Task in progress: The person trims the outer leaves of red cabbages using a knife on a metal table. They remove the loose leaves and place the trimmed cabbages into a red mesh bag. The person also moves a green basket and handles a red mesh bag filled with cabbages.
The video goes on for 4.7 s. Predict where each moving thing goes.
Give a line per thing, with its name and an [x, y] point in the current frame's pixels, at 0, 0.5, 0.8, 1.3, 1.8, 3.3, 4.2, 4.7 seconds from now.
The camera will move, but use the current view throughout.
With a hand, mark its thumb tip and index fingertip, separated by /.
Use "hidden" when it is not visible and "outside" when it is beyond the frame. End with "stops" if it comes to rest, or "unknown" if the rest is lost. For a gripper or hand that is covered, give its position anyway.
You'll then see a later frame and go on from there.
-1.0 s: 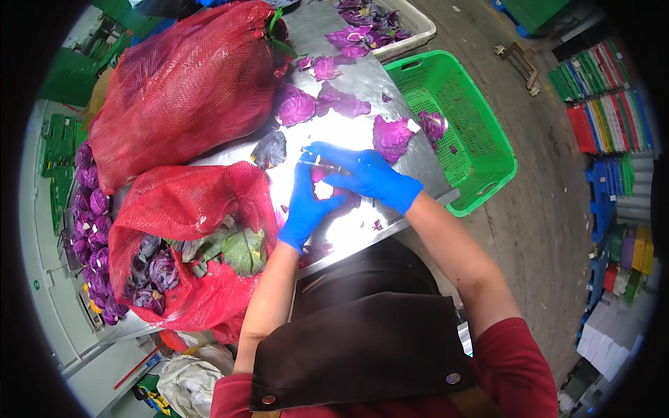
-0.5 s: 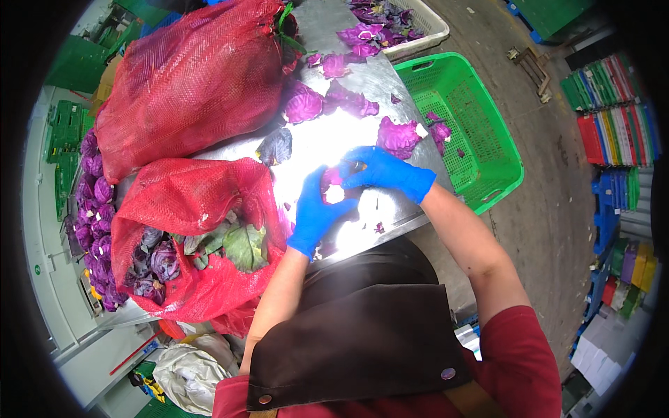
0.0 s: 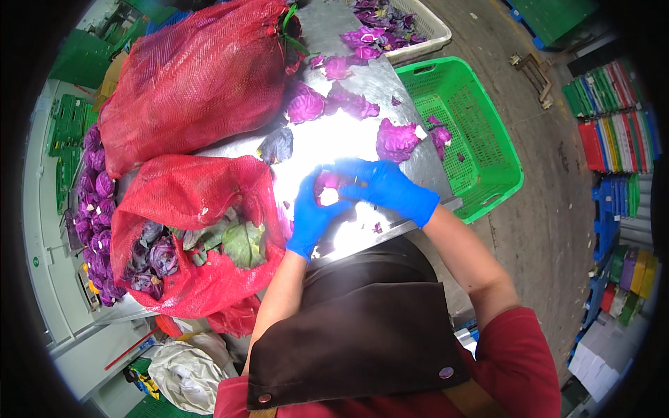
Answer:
red cabbage head: [330, 190] [332, 194] [334, 187] [337, 189] [354, 194] [314, 212] [271, 217] [280, 188]
small knife: [349, 179] [340, 185] [354, 174] [365, 173] [397, 159] [343, 170] hidden hidden
purple cabbage leaf: hidden hidden hidden hidden [372, 180] hidden [355, 140] [355, 140]
left hand: [347, 202]/[317, 169] [348, 211]/[332, 168] [348, 205]/[331, 164] [349, 206]/[333, 162] [367, 215]/[349, 166] [262, 216]/[294, 191] [240, 217]/[267, 191] [242, 195]/[275, 169]
right hand: [343, 192]/[333, 164] [349, 200]/[338, 178] [349, 178]/[346, 166] [349, 190]/[349, 169] [383, 174]/[391, 150] [326, 184]/[328, 171] [310, 171]/[311, 134] [302, 189]/[304, 145]

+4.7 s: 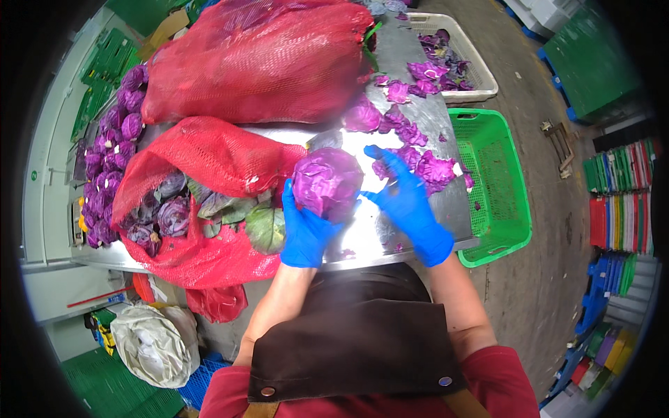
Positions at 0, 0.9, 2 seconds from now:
red cabbage head: [327, 184] [347, 198] [356, 209]
small knife: hidden [357, 194] [391, 200]
left hand: [289, 179]/[326, 166] [366, 212]/[331, 177] [363, 236]/[345, 186]
right hand: [359, 188]/[371, 149] [366, 210]/[374, 187] [374, 207]/[373, 200]

